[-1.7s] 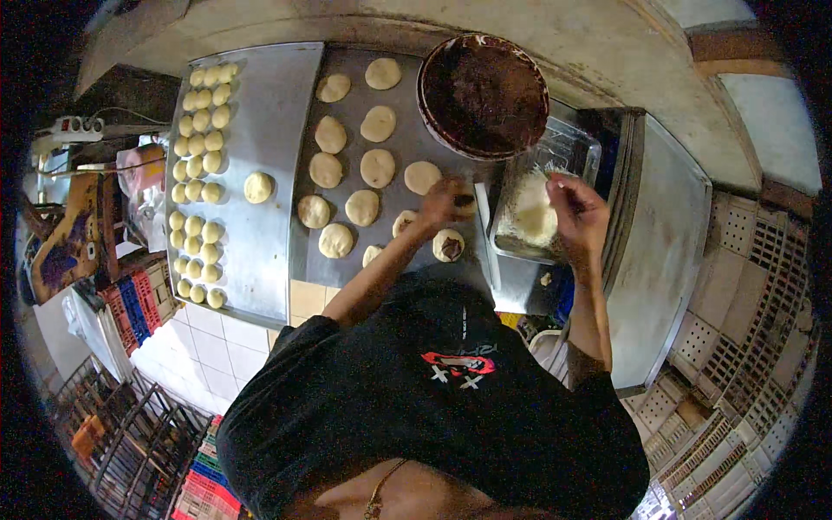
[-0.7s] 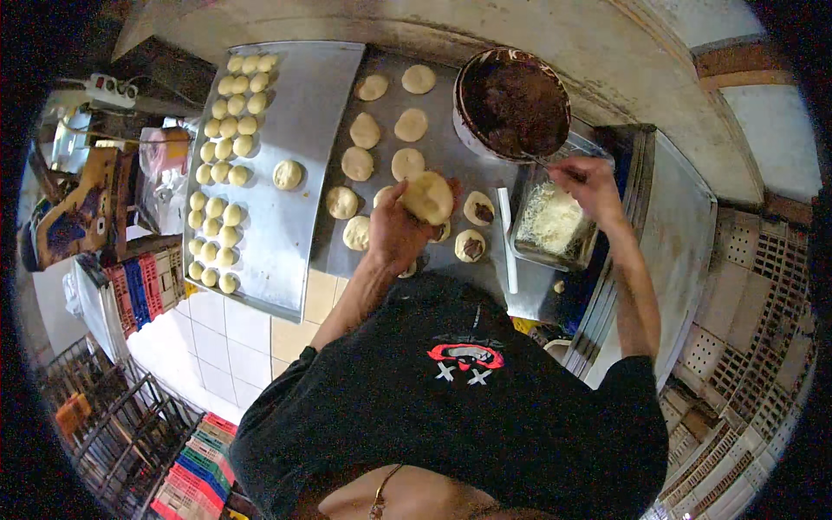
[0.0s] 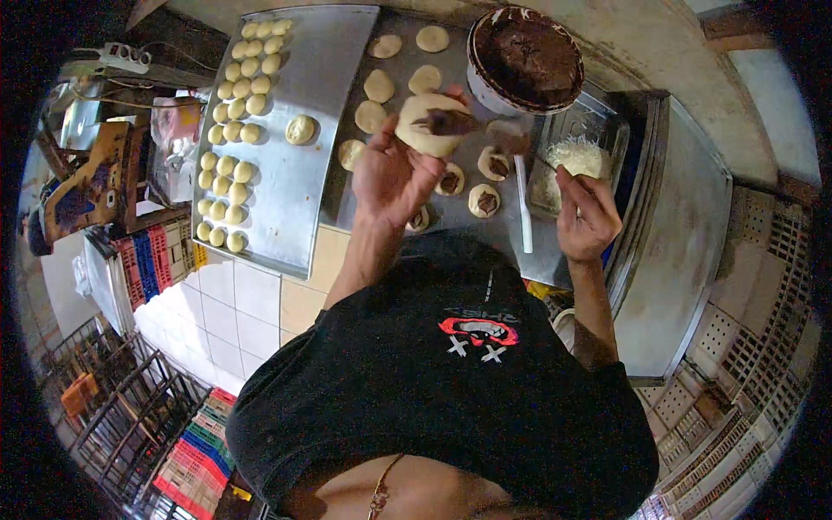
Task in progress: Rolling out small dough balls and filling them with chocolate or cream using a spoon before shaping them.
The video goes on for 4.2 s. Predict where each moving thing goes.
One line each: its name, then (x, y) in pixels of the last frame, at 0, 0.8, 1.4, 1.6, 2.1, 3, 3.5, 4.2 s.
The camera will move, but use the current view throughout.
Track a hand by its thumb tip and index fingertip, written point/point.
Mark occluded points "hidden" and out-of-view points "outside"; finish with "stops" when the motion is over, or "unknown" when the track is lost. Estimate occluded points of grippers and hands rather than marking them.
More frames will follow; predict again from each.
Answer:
metal spoon: (526, 148) (549, 95) (561, 112) (546, 121) (517, 157) (567, 94) (551, 106) (503, 144)
round dough piece: (302, 130) (302, 130) (302, 130) (302, 130) (302, 130) (301, 128) (303, 140) (472, 158)
round dough piece: (433, 125) (471, 140) stops
round dough piece: (403, 155) (407, 157) (420, 156) (461, 143) (436, 154) (416, 167) stops
left hand: (393, 111)/(439, 89) (410, 159)/(406, 146) (401, 142)/(429, 140) (432, 128)/(473, 122) (395, 151)/(434, 129) (303, 129)/(292, 114) (315, 143)/(319, 130) (434, 128)/(488, 108)
right hand: (570, 182)/(568, 167) (595, 103)/(576, 83) (587, 116)/(584, 111) (574, 147)/(572, 136) (565, 190)/(554, 176) (611, 113)/(594, 96) (579, 110)/(573, 104) (550, 194)/(540, 173)

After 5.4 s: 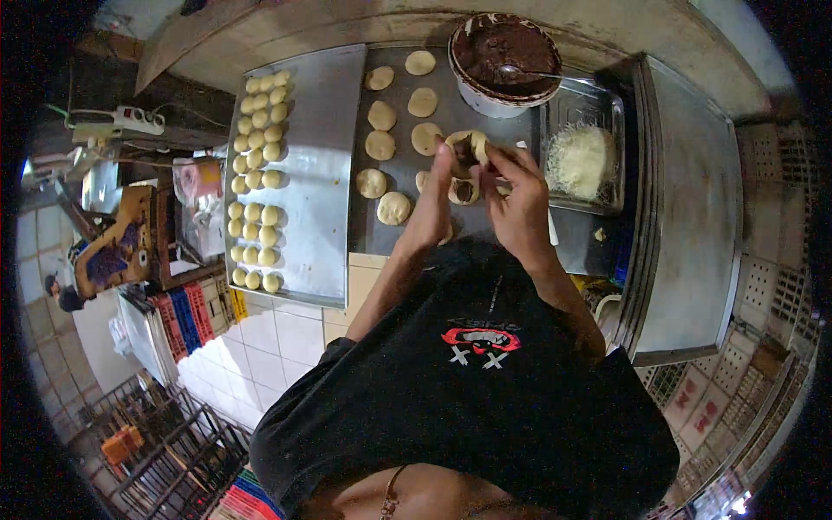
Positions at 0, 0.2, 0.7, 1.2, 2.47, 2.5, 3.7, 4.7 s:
round dough piece: (467, 151) (491, 145) (356, 155) (343, 170) (676, 337) (670, 335) (672, 340) (682, 345)
left hand: (436, 149)/(468, 144) (437, 176)/(453, 135) (348, 160)/(366, 136) (407, 189)/(402, 145) (613, 271)/(629, 262) (608, 262)/(625, 268) (631, 268)/(630, 291) (655, 314)/(637, 326)
right hand: (475, 173)/(488, 148) (480, 181)/(509, 138) (426, 184)/(434, 161) (423, 200)/(418, 182) (619, 301)/(628, 297) (618, 302)/(626, 299) (642, 326)/(648, 318) (646, 329)/(653, 319)

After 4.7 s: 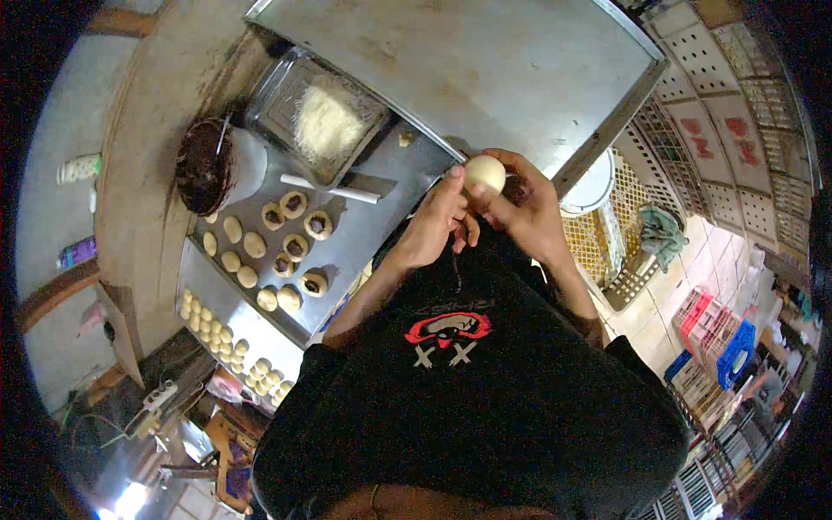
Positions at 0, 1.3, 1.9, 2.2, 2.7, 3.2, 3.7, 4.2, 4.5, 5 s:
round dough piece: (484, 175) (515, 132) stops
chocolate-filled dough piece: (313, 283) (301, 277) (268, 231) (233, 235) (235, 262) (247, 279) (266, 262) (279, 270) (257, 274) (296, 279)
left hand: (455, 167)/(490, 183) (300, 289)/(294, 285) (250, 261)/(250, 248) (251, 297)/(211, 262) (219, 276)/(219, 248) (264, 297)/(232, 259) (282, 289)/(245, 265) (275, 273)/(263, 260) (258, 280)/(230, 263) (267, 249)/(305, 250)
right hand: (482, 183)/(490, 159) (337, 203)/(334, 186) (288, 209)/(289, 207) (253, 265)/(239, 217) (264, 264)/(255, 247) (258, 280)/(245, 266) (283, 267)/(262, 241) (285, 274)/(273, 262) (270, 279)/(253, 280) (302, 302)/(294, 291)

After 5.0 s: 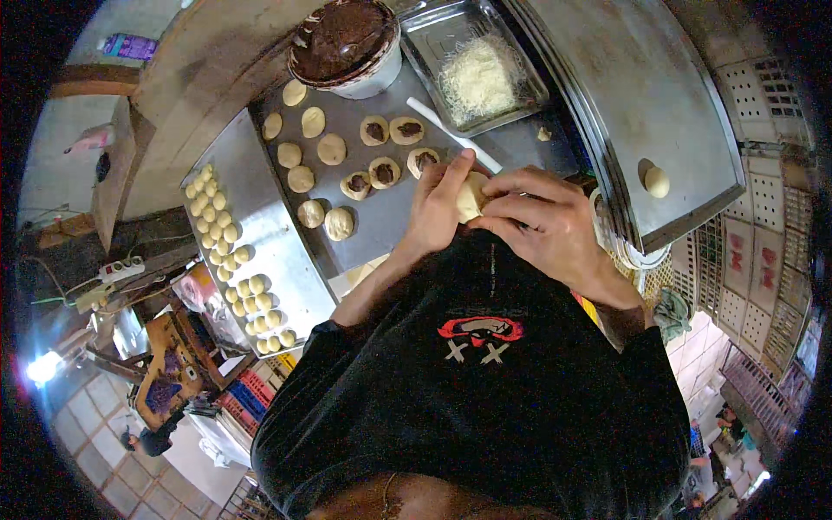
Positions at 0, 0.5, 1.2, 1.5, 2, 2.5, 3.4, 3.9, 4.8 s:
round dough piece: (657, 182) (657, 182) (657, 182) (657, 182) (657, 185) (635, 127) (656, 181) stops
chocolate-filled dough piece: (471, 196) (495, 198) (543, 184) (619, 155) (641, 127) stops
chocolate-filled dough piece: (424, 162) (424, 162) (424, 162) (424, 162) (424, 162) (424, 162) (450, 155) (468, 116) (479, 171)
left hand: (456, 148)/(480, 173) (483, 153)/(508, 178) (530, 146)/(548, 174) (628, 170)/(621, 140) (621, 126)/(618, 86) (407, 211)/(394, 200) (420, 158)/(419, 136) (475, 192)/(395, 111) (496, 209)/(477, 130)
right hand: (484, 222)/(491, 205) (515, 220)/(523, 200) (567, 199)/(568, 189) (626, 199)/(635, 195) (652, 173)/(660, 165) (628, 128)/(635, 109) (496, 140)/(483, 141) (472, 152)/(495, 105) (514, 186)/(510, 148)

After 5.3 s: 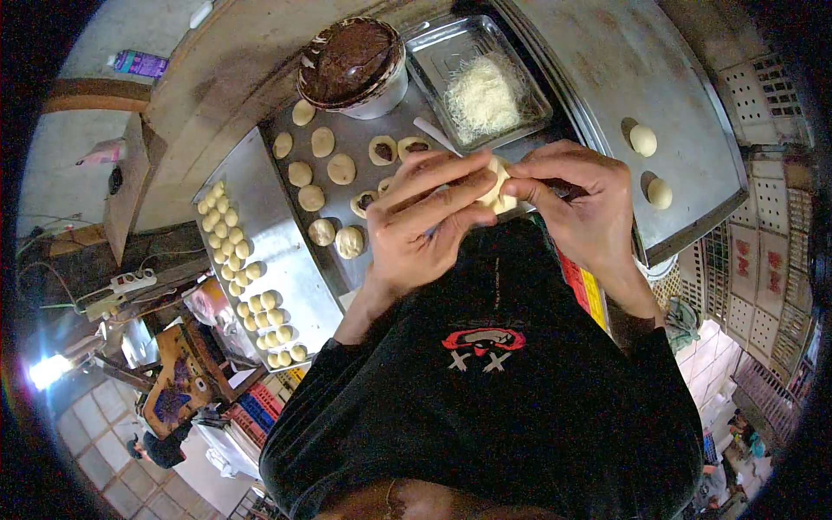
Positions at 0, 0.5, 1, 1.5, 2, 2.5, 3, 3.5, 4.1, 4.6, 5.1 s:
chocolate-filled dough piece: (495, 186) (492, 197) (460, 186) (453, 210) (413, 220) (444, 200) (627, 92) (619, 90) stops
chocolate-filled dough piece: (387, 187) (387, 187) (387, 187) (387, 187) (387, 187) (387, 187) (387, 187) (387, 187) (389, 184) (422, 136) (412, 127)
left hand: (491, 212)/(493, 172) (477, 199)/(496, 174) (425, 191)/(440, 153) (435, 172)/(461, 188) (391, 186)/(420, 192) (437, 165)/(462, 186) (632, 106)/(629, 80) (478, 147)/(462, 128) (391, 194)/(385, 189) (388, 156)/(391, 142) (398, 143)/(408, 116)
right hand: (514, 186)/(516, 162) (508, 194)/(510, 179) (485, 199)/(484, 185) (473, 227)/(457, 223) (426, 235)/(415, 227) (479, 215)/(463, 203) (615, 205)/(625, 197) (590, 174)/(596, 169) (489, 155)/(492, 147) (466, 126)/(455, 129) (443, 149)/(442, 103)

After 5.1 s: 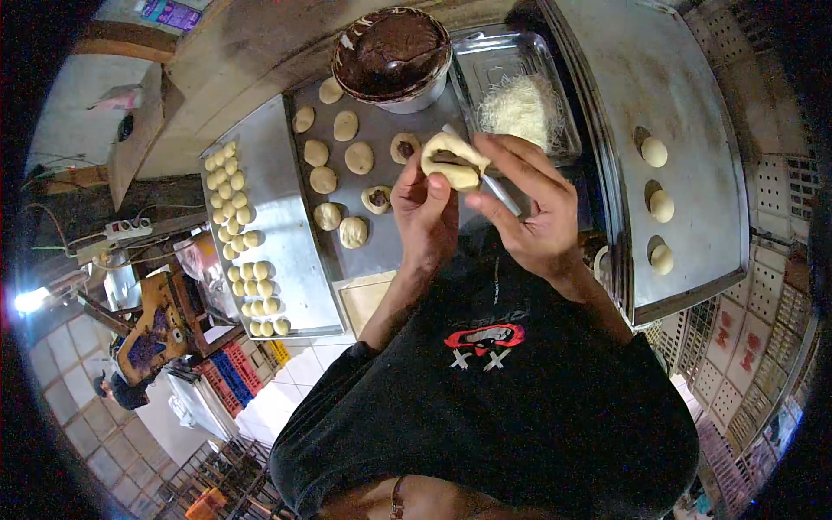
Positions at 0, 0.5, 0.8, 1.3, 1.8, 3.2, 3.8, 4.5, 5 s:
chocolate-filled dough piece: (452, 160) (486, 198) (490, 215) (502, 227) (494, 224) (595, 239) (653, 109) (631, 105) (631, 105)
left hand: (435, 174)/(448, 140) (487, 239)/(470, 164) (482, 227)/(485, 183) (491, 237)/(500, 204) (498, 215)/(491, 176) (582, 233)/(576, 214) (633, 119)/(635, 92) (389, 247)/(369, 236) (380, 200)/(375, 189)
right hand: (478, 190)/(489, 143) (513, 209)/(514, 185) (511, 229)/(514, 208) (519, 231)/(519, 214) (518, 220)/(516, 209) (580, 250)/(589, 240) (652, 260)/(661, 258) (543, 196)/(550, 188) (512, 197)/(518, 189)

